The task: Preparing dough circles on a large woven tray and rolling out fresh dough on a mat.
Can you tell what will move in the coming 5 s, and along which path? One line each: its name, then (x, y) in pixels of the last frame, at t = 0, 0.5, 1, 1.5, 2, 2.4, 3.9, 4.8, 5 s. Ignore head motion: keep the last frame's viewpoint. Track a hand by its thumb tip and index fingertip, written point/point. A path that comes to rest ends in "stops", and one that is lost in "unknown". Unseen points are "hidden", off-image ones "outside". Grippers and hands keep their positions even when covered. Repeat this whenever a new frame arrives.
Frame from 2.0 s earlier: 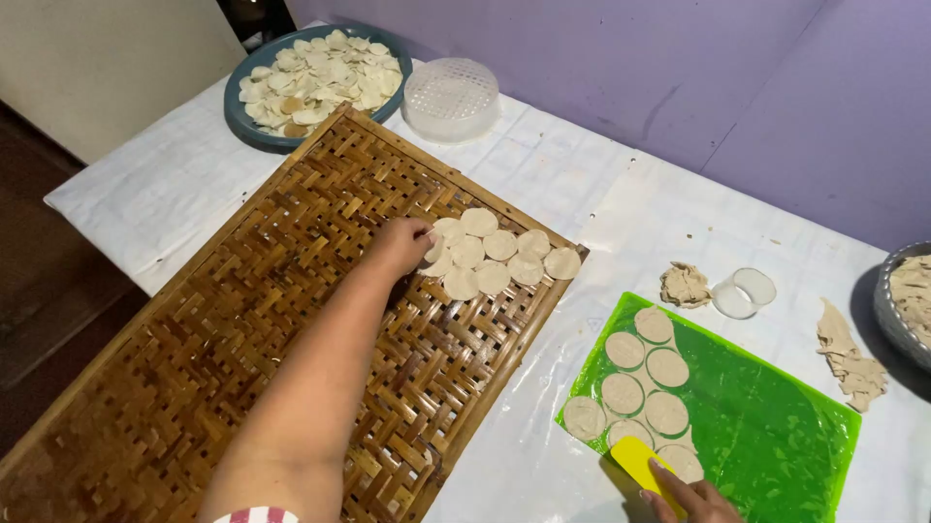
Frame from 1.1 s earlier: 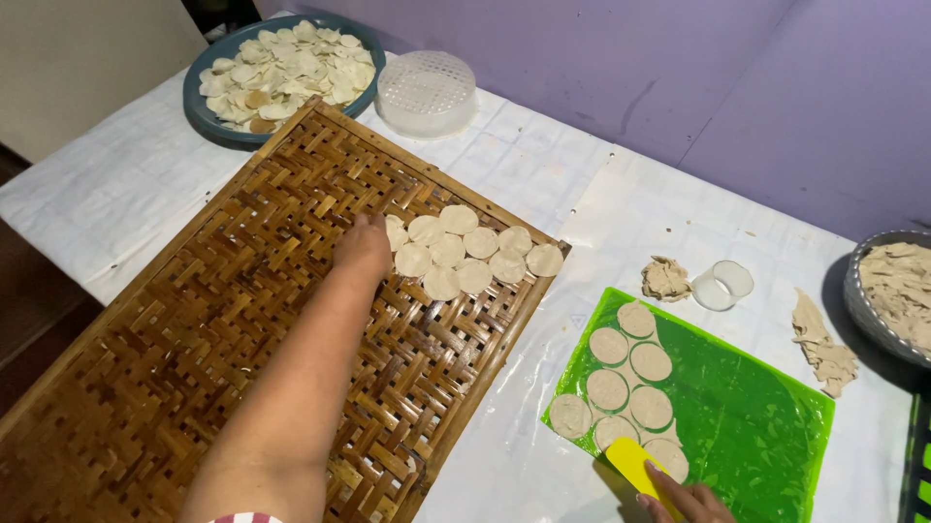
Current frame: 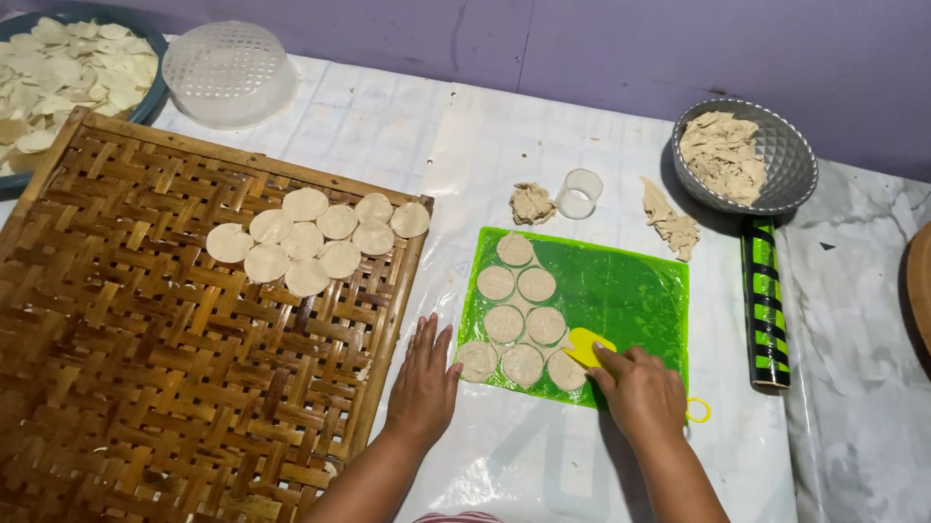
yellow plastic spatula: (598, 353) (564, 366) (632, 303) (669, 240) (688, 278) (591, 310) (574, 293) (507, 333) (523, 336)
dough circle: (537, 285) (537, 285) (537, 285) (537, 285) (537, 285) (537, 285) (537, 285) (440, 309) (333, 242)
left hand: (458, 365)/(446, 327) (460, 362)/(445, 326) (461, 361)/(445, 327) (462, 362)/(445, 327) (461, 361)/(445, 328) (461, 359)/(444, 326) (461, 356)/(444, 322) (431, 299)/(435, 296) (330, 250)/(330, 243)
right hand: (596, 373)/(601, 348) (565, 392)/(562, 357) (624, 314)/(631, 291) (674, 247)/(675, 248) (698, 280)/(697, 294) (585, 331)/(591, 307) (575, 312)/(576, 293) (512, 361)/(504, 327) (537, 361)/(528, 329)

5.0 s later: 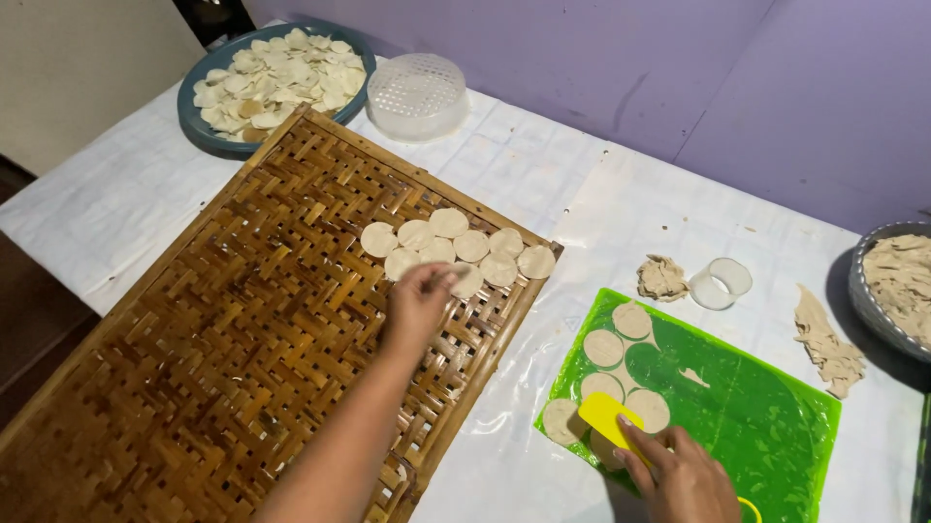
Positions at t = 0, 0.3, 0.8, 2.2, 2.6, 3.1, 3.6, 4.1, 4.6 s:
yellow plastic spatula: (615, 423) (636, 440) (669, 456) (671, 393) (650, 378) (677, 362) (664, 342) (673, 311) (656, 370)
dough circle: (457, 273) (408, 203) (419, 205) stops
small dough trimming: (623, 375) (623, 375) (623, 375) (623, 375) (623, 354) (646, 340) (638, 323) (640, 340) (639, 342)
left hand: (452, 279)/(453, 272) (411, 210)/(413, 202) (416, 200)/(410, 193) (545, 415)/(539, 372) stops
right hand: (623, 456)/(622, 417) (638, 473)/(645, 438) (672, 485)/(684, 457) (681, 416)/(669, 391) (652, 404)/(654, 377) (674, 386)/(678, 362) (656, 362)/(665, 335) (682, 318)/(685, 332) (679, 378)/(687, 393)

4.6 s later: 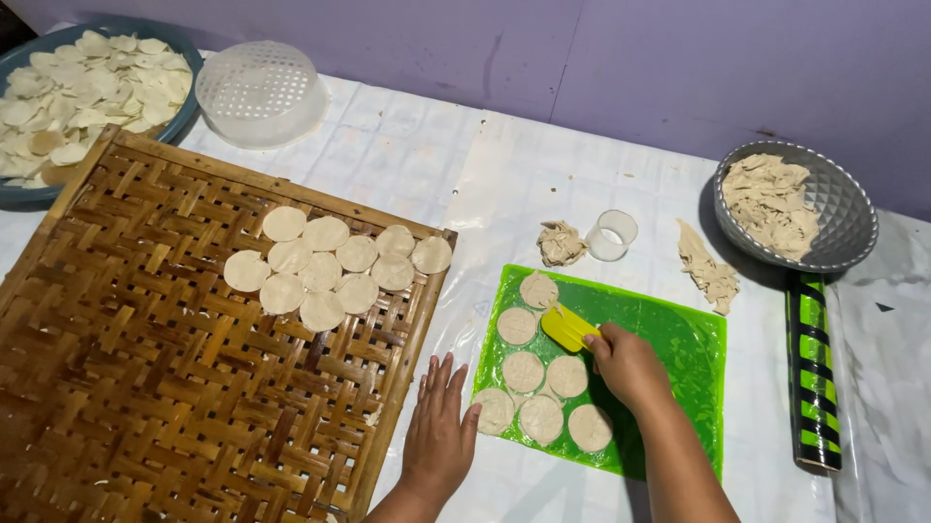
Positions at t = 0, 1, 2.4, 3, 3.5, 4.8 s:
yellow plastic spatula: (573, 330) (562, 327) (586, 269) (580, 313) (553, 297) (535, 386)
dough circle: (538, 291) (538, 291) (538, 291) (538, 291) (530, 279) (297, 317)
small dough trimming: (553, 307) (539, 308) (567, 239) hidden hidden hidden
left hand: (477, 404)/(459, 364) (476, 404)/(458, 364) (479, 406)/(461, 365) (479, 405)/(461, 365) (448, 368)/(446, 342) (291, 318)/(286, 308)
right hand: (593, 333)/(603, 344) (574, 338)/(581, 349) (590, 293)/(593, 286) (581, 333)/(582, 322) (561, 327)/(562, 303) (551, 419)/(544, 382)

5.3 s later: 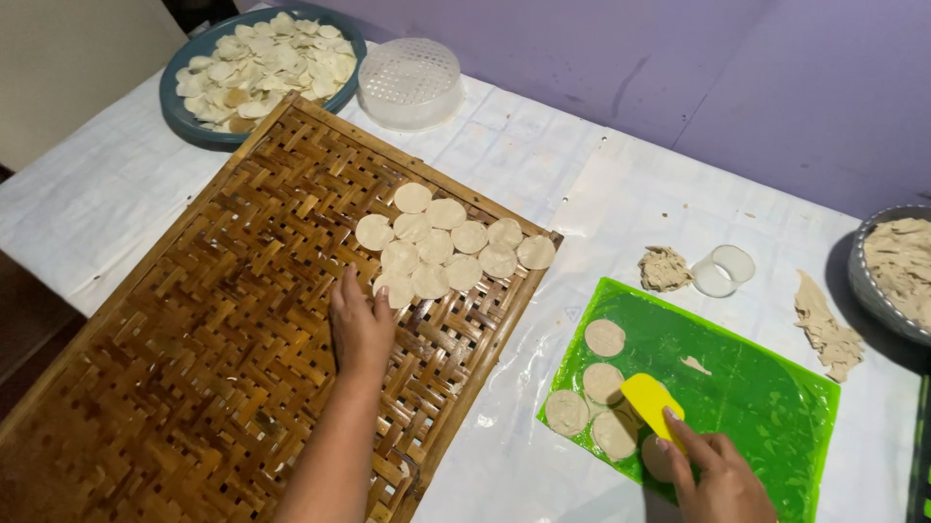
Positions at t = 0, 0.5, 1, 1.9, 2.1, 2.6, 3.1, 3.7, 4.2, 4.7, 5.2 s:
yellow plastic spatula: (659, 410) (645, 368) (636, 355) (657, 390) (658, 392) (672, 401) (738, 453) (712, 454) (701, 444) (753, 480) (739, 488)
dough circle: (604, 337) (604, 337) (601, 335) (415, 266) (373, 260) (360, 265) stops
dough circle: (641, 403) (641, 403) (641, 403) (641, 403) (641, 403) (641, 403) (641, 403) (641, 403) (658, 404) (616, 379) (520, 293)
left hand: (384, 291)/(354, 266) (516, 361)/(508, 326) (610, 368)/(599, 340) (416, 264)/(419, 258) (360, 253)/(360, 249) (341, 266)/(344, 258) (381, 292)/(352, 257) (560, 420)/(557, 384) (669, 456)/(659, 417) (618, 374)/(615, 369) (515, 287)/(516, 283)
right hand: (658, 449)/(663, 415) (646, 391)/(651, 375) (641, 381)/(644, 365) (662, 417)/(667, 392) (664, 421)/(671, 396) (677, 435)/(686, 405) (741, 488)/(756, 461) (710, 481)/(726, 458) (700, 472)/(712, 456) (757, 510)/(766, 484) (747, 520)/(758, 491)

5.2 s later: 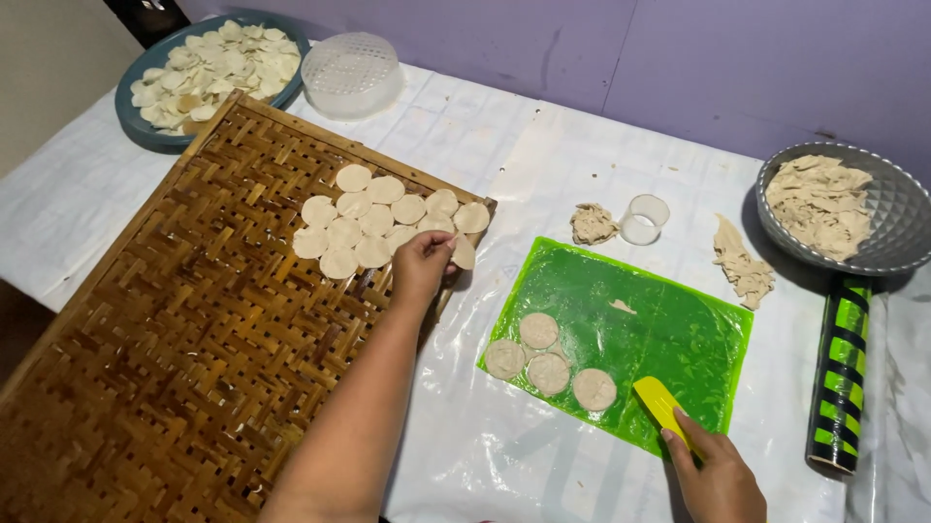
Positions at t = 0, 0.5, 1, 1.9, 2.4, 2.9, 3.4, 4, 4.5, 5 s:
yellow plastic spatula: (663, 410) (667, 411) (666, 413) (640, 422) (639, 415) (666, 415) (656, 416) (650, 415) (645, 414) (607, 408)
dough circle: (461, 253) (429, 258) stops
dough circle: (594, 389) (594, 389) (594, 389) (594, 389) (598, 386) (572, 368) (439, 297) (399, 272) stops
left hand: (452, 245)/(454, 242) (415, 255)/(415, 251) (405, 260)/(405, 254) (589, 431)/(585, 387) (603, 409)/(598, 392) (564, 358)/(563, 341) (432, 289)/(422, 263) (387, 267)/(379, 241) (379, 263)/(374, 268) (431, 301)/(428, 293)
right hand: (669, 435)/(681, 411) (672, 439)/(684, 414) (671, 442)/(684, 415) (639, 451)/(652, 431) (641, 443)/(653, 415) (669, 442)/(682, 420) (663, 443)/(675, 415) (657, 448)/(669, 417) (654, 446)/(666, 417) (612, 437)/(623, 410)

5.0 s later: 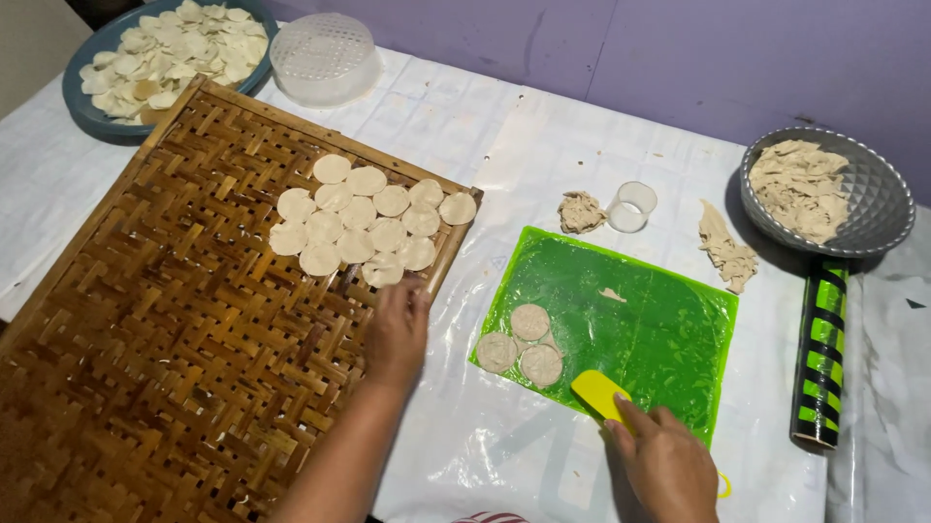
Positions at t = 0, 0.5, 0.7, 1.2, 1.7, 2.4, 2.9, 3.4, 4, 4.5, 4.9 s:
yellow plastic spatula: (607, 398) (586, 351) (576, 353) (593, 347) (581, 338) (582, 323) (600, 349) (611, 359) (616, 369) (591, 371) (534, 382)
dough circle: (529, 321) (529, 321) (529, 321) (529, 321) (529, 321) (535, 320) (438, 295) (414, 290) stops
left hand: (425, 298)/(421, 290) (479, 356)/(474, 336) (480, 357)/(475, 337) (480, 357)/(474, 336) (479, 353)/(474, 333) (541, 331)/(533, 324) (446, 294)/(447, 291) (401, 283)/(398, 280) (387, 278)/(388, 278) (489, 343)/(490, 327) (474, 343)/(475, 328)
right hand: (613, 427)/(623, 399) (591, 376)/(598, 354) (582, 376)/(590, 352) (593, 371)/(601, 347) (588, 348)/(591, 348) (584, 344)/(588, 324) (604, 370)/(614, 348) (614, 380)/(624, 357) (621, 392)/(631, 369) (597, 395)/(603, 369) (545, 400)/(545, 374)

